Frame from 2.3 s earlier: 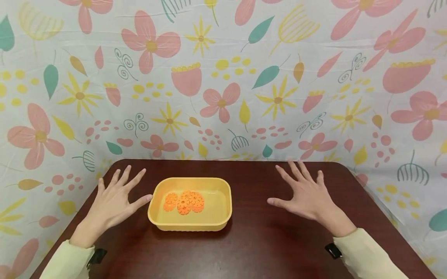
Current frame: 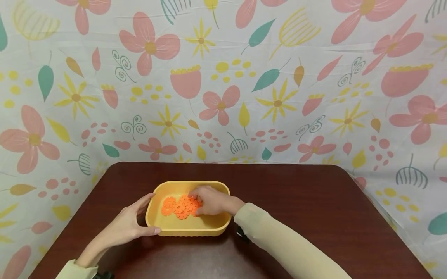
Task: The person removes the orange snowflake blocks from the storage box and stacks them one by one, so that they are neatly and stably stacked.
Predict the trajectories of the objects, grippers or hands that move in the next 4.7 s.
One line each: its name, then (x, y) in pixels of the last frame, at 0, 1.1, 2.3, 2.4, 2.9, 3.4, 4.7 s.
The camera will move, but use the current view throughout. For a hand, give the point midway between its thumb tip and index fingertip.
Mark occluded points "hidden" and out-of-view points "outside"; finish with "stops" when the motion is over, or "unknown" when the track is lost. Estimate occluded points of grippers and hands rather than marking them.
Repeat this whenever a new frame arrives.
orange snowflake block: (194, 203) (191, 204) (207, 191) (213, 189) (234, 182) (252, 187) (262, 201)
right hand: (198, 206) (196, 208) (213, 193) (218, 190) (241, 184) (259, 189) (268, 202)

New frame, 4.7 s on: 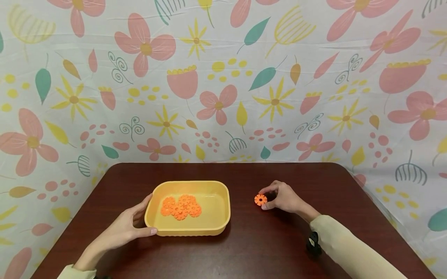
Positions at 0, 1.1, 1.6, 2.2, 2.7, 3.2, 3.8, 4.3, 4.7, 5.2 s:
right hand: (267, 200) (269, 202) (268, 198) (235, 194) (207, 202) (203, 209) (201, 210) (199, 211) (200, 210) (197, 213)

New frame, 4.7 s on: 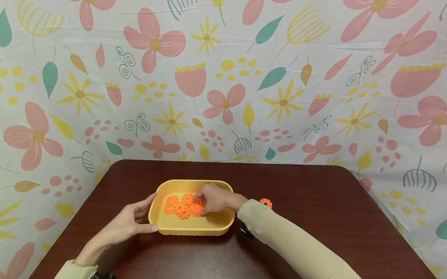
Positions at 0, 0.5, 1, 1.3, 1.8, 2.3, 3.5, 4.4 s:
orange snowflake block: (197, 208) (195, 211) (194, 210) (193, 209) (194, 210) (201, 203) (247, 189) (267, 201)
right hand: (204, 210) (201, 213) (200, 213) (200, 212) (201, 211) (207, 204) (253, 190) (275, 201)

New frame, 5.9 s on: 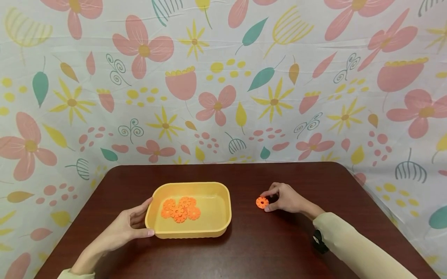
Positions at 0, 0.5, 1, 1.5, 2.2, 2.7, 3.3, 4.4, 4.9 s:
right hand: (270, 203) (269, 203) (270, 203) (270, 201) (245, 196) (218, 201) (203, 211) (202, 214) (201, 214)

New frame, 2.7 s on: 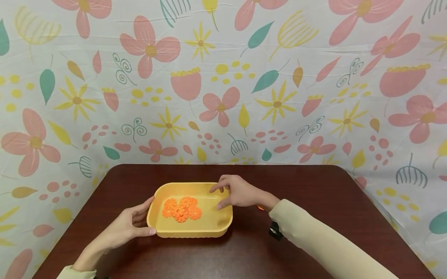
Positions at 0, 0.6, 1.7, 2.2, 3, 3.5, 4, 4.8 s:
right hand: (220, 201) (205, 211) (203, 214) (203, 215) (201, 216) stops

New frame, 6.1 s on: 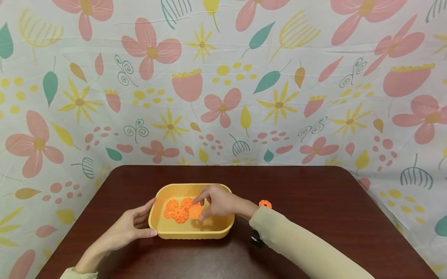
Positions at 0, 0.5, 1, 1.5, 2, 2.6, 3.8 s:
orange snowflake block: (196, 212) (212, 202) (235, 197) (257, 199) (267, 202) stops
right hand: (203, 212) (218, 203) (243, 198) (264, 199) (274, 203) stops

